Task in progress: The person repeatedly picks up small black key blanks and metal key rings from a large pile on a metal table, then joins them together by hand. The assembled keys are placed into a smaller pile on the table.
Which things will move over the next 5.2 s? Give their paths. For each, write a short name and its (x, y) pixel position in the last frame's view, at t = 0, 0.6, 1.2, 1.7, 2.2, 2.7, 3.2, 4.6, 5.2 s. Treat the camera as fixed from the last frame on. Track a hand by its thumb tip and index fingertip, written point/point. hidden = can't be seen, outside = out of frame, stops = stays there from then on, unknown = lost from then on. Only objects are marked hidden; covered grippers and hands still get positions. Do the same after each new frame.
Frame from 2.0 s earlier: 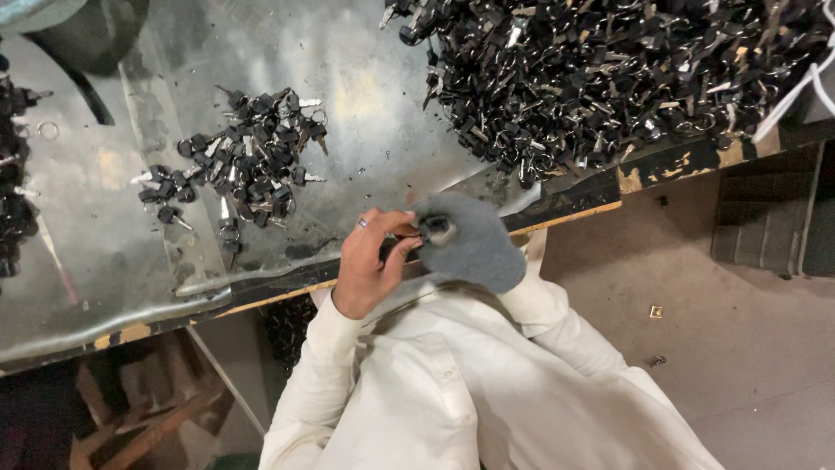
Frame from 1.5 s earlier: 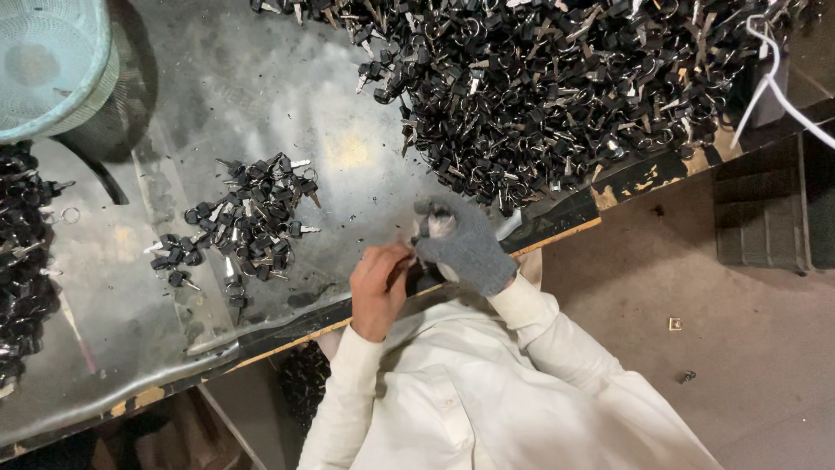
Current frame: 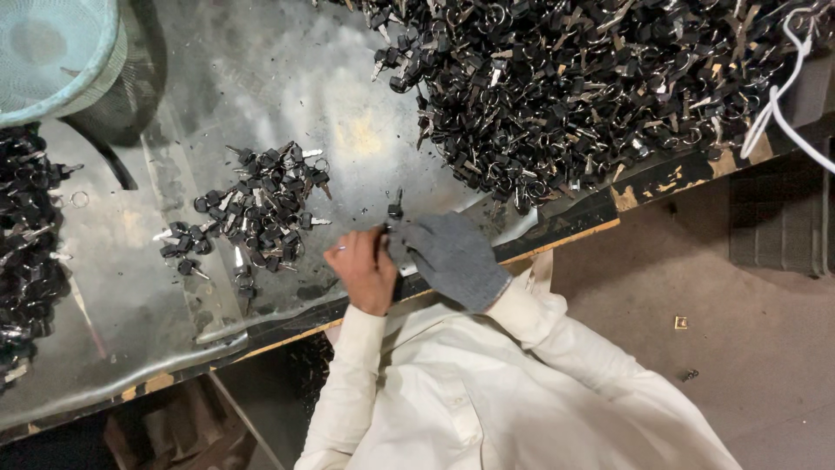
tape-wrapped trimming knife: (415, 243) (455, 242) (471, 236) (448, 254) (443, 254) (437, 248) (426, 254) (415, 270) (441, 255)
black-headed keys on a ring: hidden (424, 86) (451, 234) (423, 231) (414, 229) (415, 227) (418, 227) (405, 237) (417, 229)
left hand: (380, 237)/(379, 229) (436, 108)/(422, 67) (439, 257)/(450, 239) (420, 252)/(420, 244) (411, 248)/(408, 243) (408, 245)/(407, 239) (400, 246)/(406, 227) (397, 259)/(381, 238) (401, 232)/(420, 207)
right hand: (414, 252)/(409, 225) (445, 259)/(458, 208) (455, 251)/(461, 210) (439, 258)/(442, 234) (431, 257)/(430, 235) (431, 255)/(432, 230) (420, 254)/(418, 238) (414, 274)/(408, 251) (439, 262)/(433, 243)

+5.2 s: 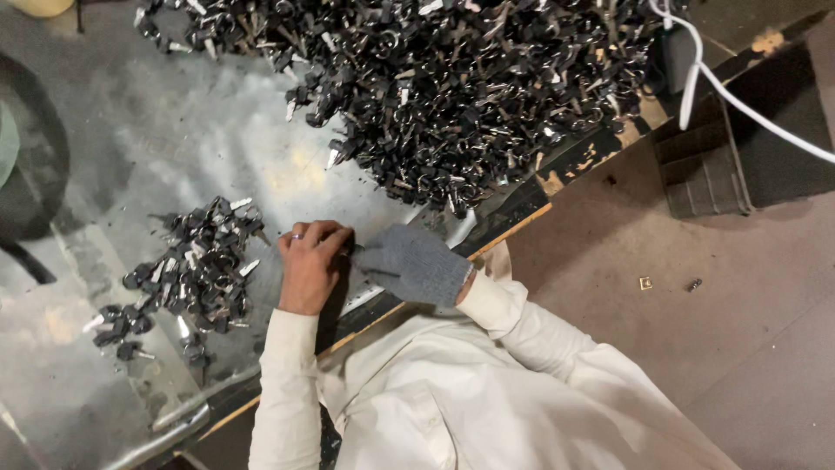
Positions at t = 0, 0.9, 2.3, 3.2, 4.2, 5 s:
tape-wrapped trimming knife: (373, 265) (381, 259) hidden (353, 268) (369, 269) (374, 270)
black-headed keys on a ring: hidden hidden hidden hidden (308, 117) (345, 240)
left hand: (335, 252)/(347, 224) (351, 251)/(341, 240) (338, 281)/(339, 258) (329, 285)/(317, 266) (313, 142)/(310, 111) (339, 259)/(334, 251)
right hand: (373, 273)/(363, 256) (378, 267)/(375, 231) (360, 287)/(361, 274) (348, 283)/(339, 270) (360, 286)/(357, 233) (368, 277)/(363, 244)

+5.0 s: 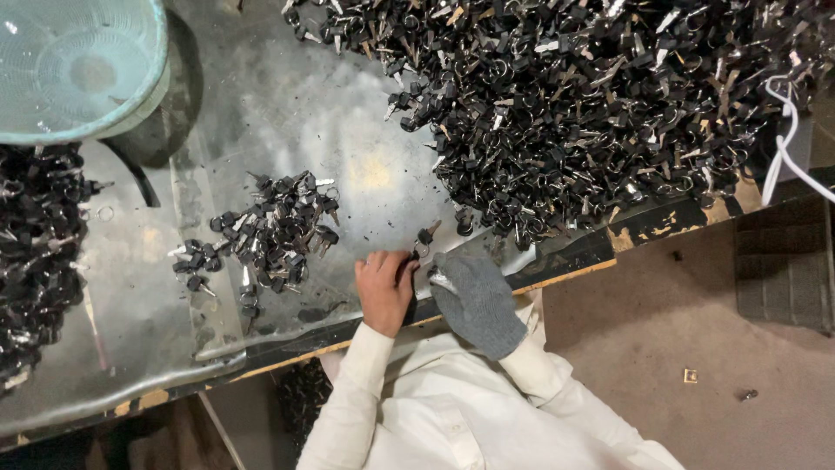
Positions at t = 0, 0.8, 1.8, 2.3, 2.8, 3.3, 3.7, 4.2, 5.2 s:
tape-wrapped trimming knife: (442, 279) (427, 285) (435, 294) (437, 292) (447, 321) (462, 293) (432, 284) (418, 286) (423, 281)
black-headed keys on a ring: (420, 248) (415, 265) (423, 257) (405, 253) (422, 318) (438, 293) (404, 248) (404, 260) (406, 262)
left hand: (410, 263)/(408, 255) (402, 282)/(406, 275) (404, 277)/(421, 248) (408, 273)/(401, 246) (411, 328)/(413, 316) (433, 308)/(445, 293) (405, 263)/(400, 252) (397, 283)/(400, 276) (397, 280)/(396, 274)
right hand: (435, 284)/(439, 253) (419, 283)/(414, 264) (433, 296)/(428, 278) (432, 302)/(435, 267) (432, 338)/(433, 301) (437, 313)/(435, 258) (431, 286)/(432, 254) (414, 286)/(407, 267) (418, 285)/(416, 265)

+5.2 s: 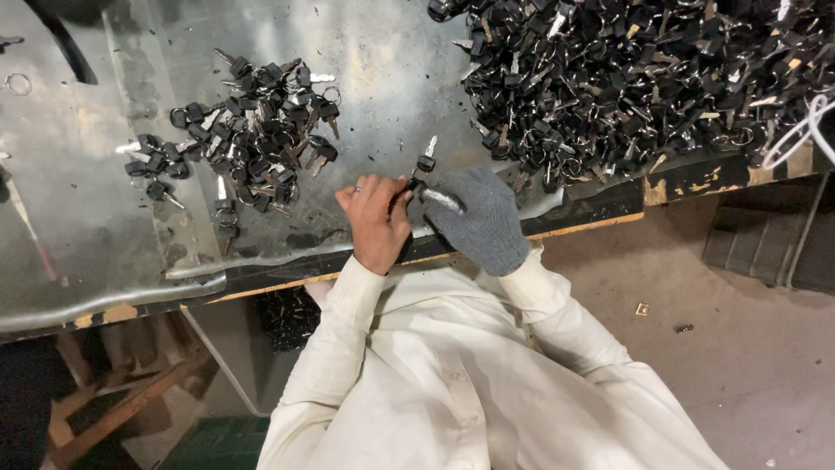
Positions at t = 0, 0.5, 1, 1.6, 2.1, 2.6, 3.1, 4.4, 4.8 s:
tape-wrapped trimming knife: (442, 200) (427, 205) (448, 240) (427, 215) (426, 220) (453, 253) (452, 217) (399, 225) (380, 174)
black-headed keys on a ring: (420, 172) (423, 168) (417, 166) (415, 176) (398, 185) (437, 268) (404, 162) hidden hidden
small heap of black-headed keys: (248, 134) (248, 134) (248, 134) (248, 134) (248, 134) (248, 134) (248, 134) (192, 127) (165, 164)
left hand: (405, 192)/(406, 185) (405, 198)/(408, 193) (399, 190)/(388, 159) (396, 204)/(392, 182) (387, 213)/(389, 190) (429, 286)/(427, 271) (398, 188)/(395, 165) (298, 75)/(258, 29) (9, 171)/outside
right hand: (435, 204)/(437, 179) (419, 209)/(423, 201) (440, 234)/(437, 212) (418, 212)/(413, 194) (422, 218)/(422, 195) (422, 274)/(426, 238) (443, 220)/(448, 186) (409, 213)/(409, 188) (330, 158)/(323, 63)

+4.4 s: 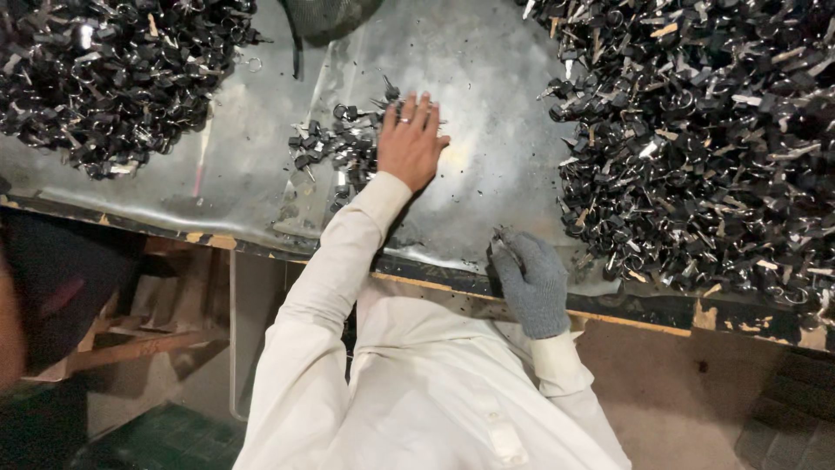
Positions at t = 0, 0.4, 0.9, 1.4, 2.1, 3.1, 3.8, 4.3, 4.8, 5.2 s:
tape-wrapped trimming knife: (502, 248) (506, 206) (511, 150) (511, 150) (511, 150) (511, 150) (522, 256) (546, 260) (550, 235) (519, 240)
small heap of black-headed keys: (359, 146) (329, 163) (328, 164) (297, 191) (255, 287) hidden hidden hidden hidden hidden
black-headed keys on a ring: hidden hidden hidden hidden hidden hidden (576, 82) (441, 233) (520, 205) (497, 224)
left hand: (450, 137)/(437, 102) (248, 129)/(225, 113) (291, 103)/(300, 81) (293, 121)/(300, 99) (188, 306)/(188, 299) (200, 330)/(183, 321) (546, 92)/(581, 69) (451, 230)/(451, 220) (508, 218)/(517, 204) (480, 240)/(486, 231)
right hand: (501, 251)/(507, 233) (461, 192)/(486, 131) (360, 194)/(340, 90) (300, 203)/(293, 90) (303, 279)/(295, 176) (323, 228)/(325, 188) (500, 274)/(524, 229) (509, 274)/(523, 241) (534, 245)/(552, 220) (509, 249)/(515, 226)

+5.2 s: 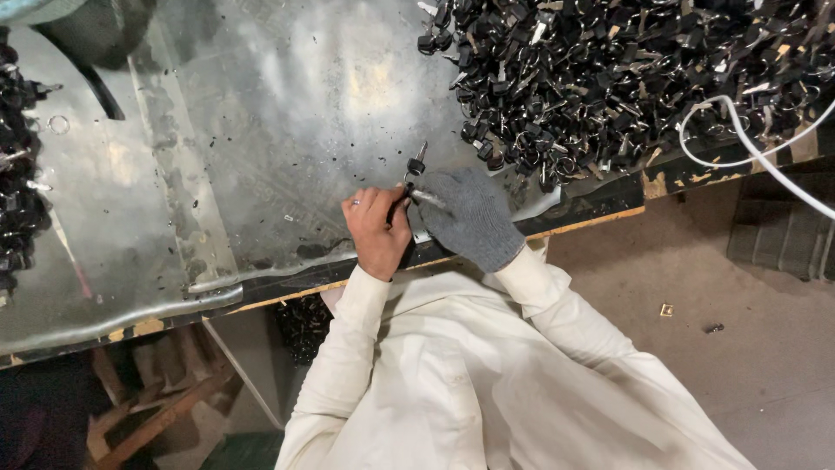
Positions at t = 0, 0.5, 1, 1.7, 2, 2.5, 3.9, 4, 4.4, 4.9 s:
tape-wrapped trimming knife: (431, 200) (423, 203) (396, 239) (392, 244) (383, 234) (449, 222) (433, 211) (432, 201) (423, 219) (423, 200)
black-headed keys on a ring: (411, 178) (406, 176) (396, 170) (367, 177) (371, 206) (414, 227) (406, 186) (406, 179) (410, 185) (404, 186)
left hand: (401, 202)/(402, 192) (396, 199)/(396, 191) (380, 200)/(376, 173) (367, 213)/(365, 191) (382, 221)/(369, 197) (421, 245)/(409, 221) (403, 201)/(400, 197) (404, 200)/(400, 194) (400, 201)/(407, 188) (397, 213)/(404, 191)
right hand: (428, 208)/(424, 181) (422, 210)/(423, 190) (409, 226)/(399, 204) (402, 238)/(398, 214) (389, 227)/(377, 197) (420, 247)/(427, 192) (425, 211)/(423, 190) (427, 212)/(426, 188) (421, 216)/(420, 199) (413, 206)/(416, 196)

